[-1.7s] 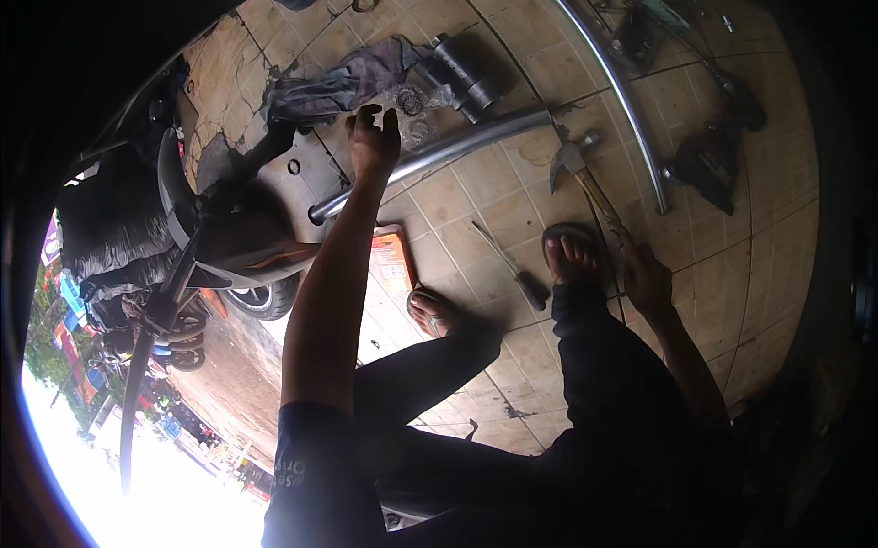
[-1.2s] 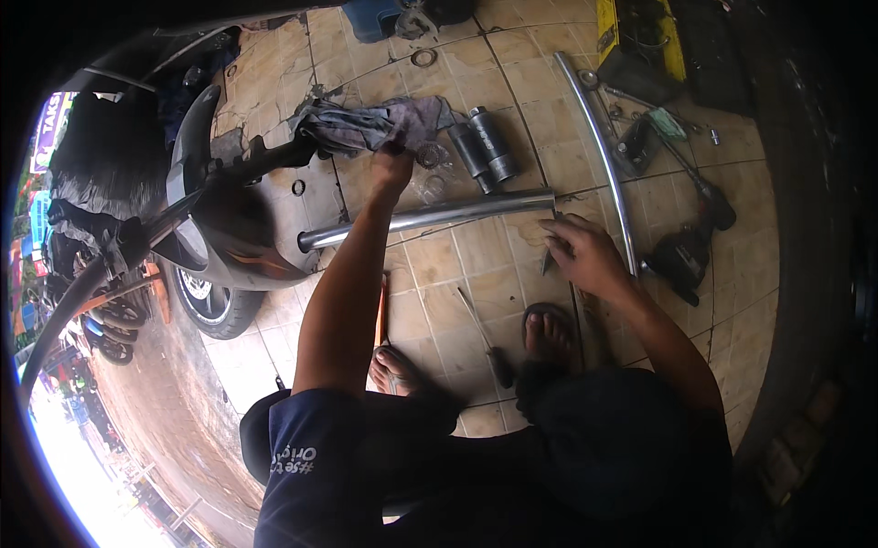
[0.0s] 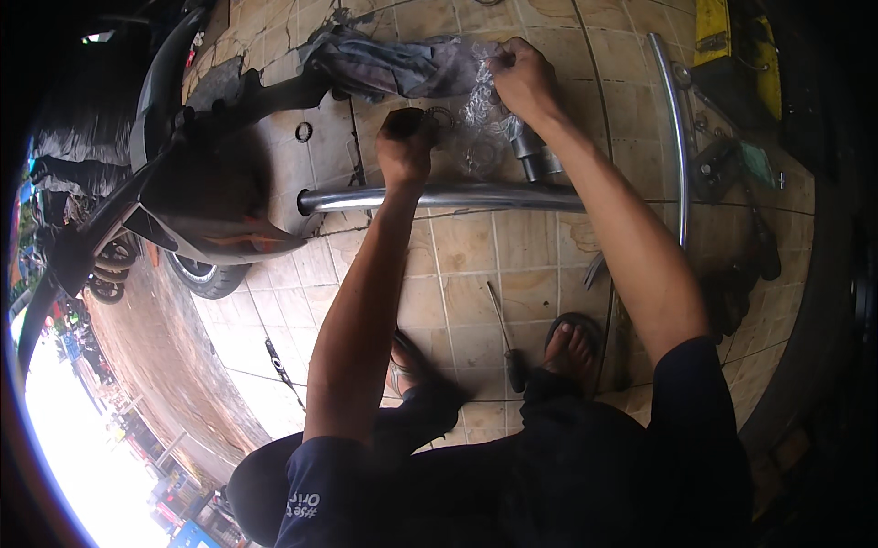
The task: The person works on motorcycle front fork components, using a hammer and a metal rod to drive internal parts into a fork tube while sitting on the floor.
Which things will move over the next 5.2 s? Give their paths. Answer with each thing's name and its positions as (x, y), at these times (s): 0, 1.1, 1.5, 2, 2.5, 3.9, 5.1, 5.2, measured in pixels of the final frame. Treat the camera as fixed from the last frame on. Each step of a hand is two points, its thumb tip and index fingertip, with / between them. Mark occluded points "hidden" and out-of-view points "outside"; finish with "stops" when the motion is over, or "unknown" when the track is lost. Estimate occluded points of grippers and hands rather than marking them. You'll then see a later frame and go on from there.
motorcycle front fork with fender: (185, 171) (185, 171) (185, 171) (185, 171) (185, 171) (205, 142) (208, 162) (204, 158)
small clear plastic bag: (481, 96) (482, 61) stops
metal bearing ring: (439, 123) (457, 114) (476, 83) (490, 147) (379, 171) hidden hidden hidden
left hand: (430, 126)/(421, 116) (444, 108)/(441, 97) (439, 121)/(423, 87) (468, 244)/(448, 166) (370, 206)/(365, 169) (77, 238)/(64, 217) unknown
right hand: (482, 65)/(491, 56) (452, 99)/(463, 98) (475, 93)/(477, 94) (464, 187)/(457, 189) (554, 298)/(553, 288) (428, 158)/(409, 118) (189, 64)/(219, 56) (164, 55)/(186, 59)

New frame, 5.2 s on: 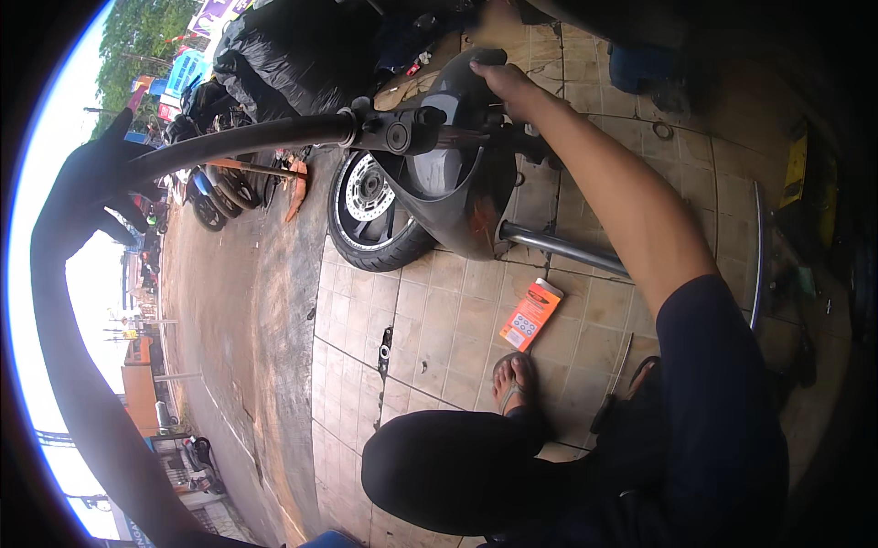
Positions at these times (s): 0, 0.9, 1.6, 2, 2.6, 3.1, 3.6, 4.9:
claw hammer with yellow handle: (697, 361) (697, 361) (697, 361) (697, 361) (697, 361) (697, 361) (697, 361) (733, 371)
motorcycle front fork with fender: (460, 151) (393, 254) (419, 355) (341, 294) (466, 412) outside outside outside
left hand: (138, 145)/(154, 145) (238, 495)/(245, 474) (468, 537)/(502, 532) (494, 452)/(510, 451) (486, 476)/(512, 441) outside unknown
right hand: (472, 60)/(473, 73) (339, 130)/(355, 136) (279, 412)/(255, 376) (189, 341)/(146, 357) outside outside outside (729, 377)/(740, 363)

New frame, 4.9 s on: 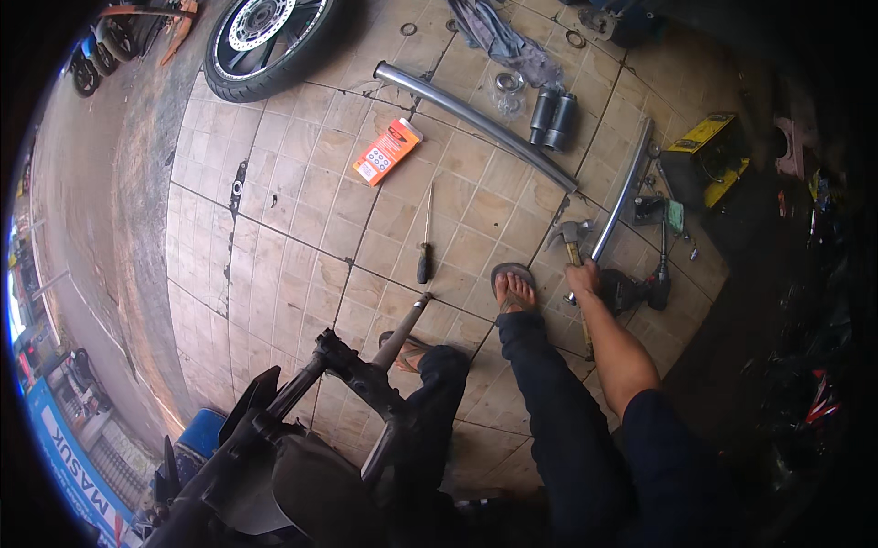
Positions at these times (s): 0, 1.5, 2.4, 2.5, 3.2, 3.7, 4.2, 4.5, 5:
claw hammer with yellow handle: (576, 263) (635, 485) outside outside hidden hidden hidden hidden hidden
long steel rod with flattened end: (619, 203) (695, 497) hidden hidden hidden hidden hidden hidden hidden
motorcycle front fork with fender: (302, 459) (369, 498) (378, 500) (387, 508) (416, 529) (386, 525) (397, 532) (371, 530) (397, 527)
left hand: (240, 493)/(221, 474) outside outside/(230, 544) outside outside outside outside outside outside
right hand: (570, 268)/(584, 261) (623, 505)/(620, 488) outside outside outside/(750, 546) unknown

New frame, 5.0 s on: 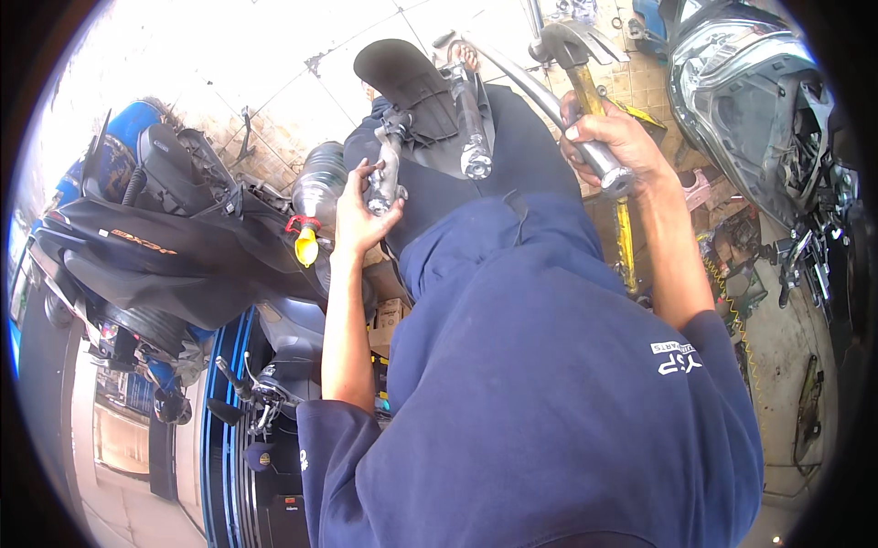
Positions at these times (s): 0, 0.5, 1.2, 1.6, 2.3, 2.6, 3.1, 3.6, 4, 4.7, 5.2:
claw hammer with yellow handle: (590, 103) (581, 93) (625, 145) (619, 152) (618, 136) (616, 131) (615, 128) (611, 124) (614, 114) (615, 110) (623, 88)
long steel rod with flattened end: (542, 99) (546, 92) (512, 112) (496, 81) (500, 72) (496, 73) (487, 70) (489, 78) (490, 80) (479, 73) (482, 56)
left hand: (396, 200)/(375, 165) (394, 165)/(379, 143) (547, 110)/(519, 113) (527, 78)/(503, 84) (530, 73)/(504, 75) (527, 76)/(507, 78) (521, 75)/(499, 75) (529, 83)/(512, 84) (533, 89)/(522, 88) (521, 75)/(506, 80) (497, 58)/(491, 56)
right hand: (574, 130)/(566, 121) (561, 123)/(554, 111) (597, 126)/(577, 118) (592, 143)/(592, 139) (598, 130)/(600, 138) (597, 135)/(594, 145) (597, 134)/(596, 146) (582, 131)/(595, 122) (585, 138)/(596, 131) (587, 133)/(595, 131) (602, 88)/(608, 79)

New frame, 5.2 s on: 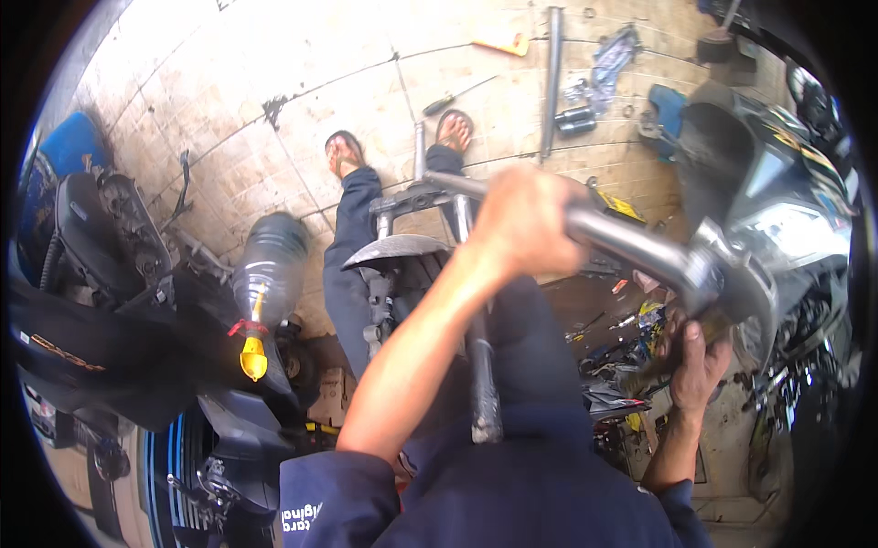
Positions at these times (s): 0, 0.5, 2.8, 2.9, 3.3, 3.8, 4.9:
claw hammer with yellow handle: (711, 322) (794, 471) (593, 304) (593, 304) (598, 317) (584, 336) hidden
long steel rod with flattened end: (549, 215) (516, 181) (284, 266) (284, 266) (286, 253) (276, 230) (321, 164)
left hand: (572, 227)/(562, 219) (560, 192)/(549, 185) (311, 246)/(310, 266) (313, 245)/(311, 266) (337, 200)/(323, 235) (250, 261)/(263, 278) (344, 157)/(343, 174)

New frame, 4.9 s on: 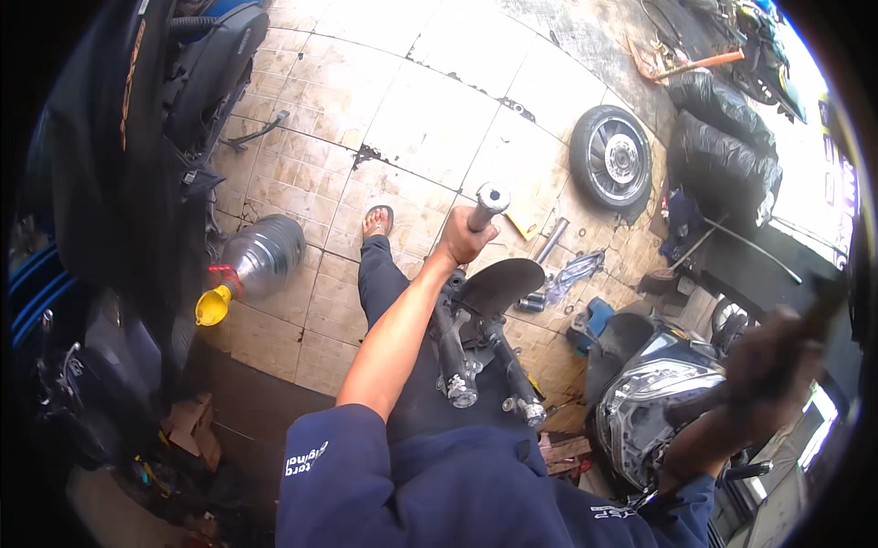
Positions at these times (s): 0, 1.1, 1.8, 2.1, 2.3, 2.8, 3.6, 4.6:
claw hammer with yellow handle: (816, 312) (609, 304) (599, 303) (618, 286) (774, 296) (639, 266) (576, 381) (566, 376)
long steel rod with flattened end: (477, 219) (437, 249) (440, 255) (479, 239) (486, 230) (483, 239) (558, 326) (563, 318)
left hand: (494, 226)/(481, 232) (475, 250)/(456, 256) (471, 256)/(455, 261) (495, 247)/(489, 244) (497, 241)/(491, 240) (496, 240)/(485, 243) (563, 343)/(565, 334) (571, 328)/(569, 322)
right hand: (722, 327)/(731, 291) (599, 320)/(601, 326) (587, 319)/(587, 319) (603, 307)/(605, 307) (741, 345)/(733, 325) (614, 296)/(614, 303) (565, 386)/(560, 393) (557, 385)/(550, 392)

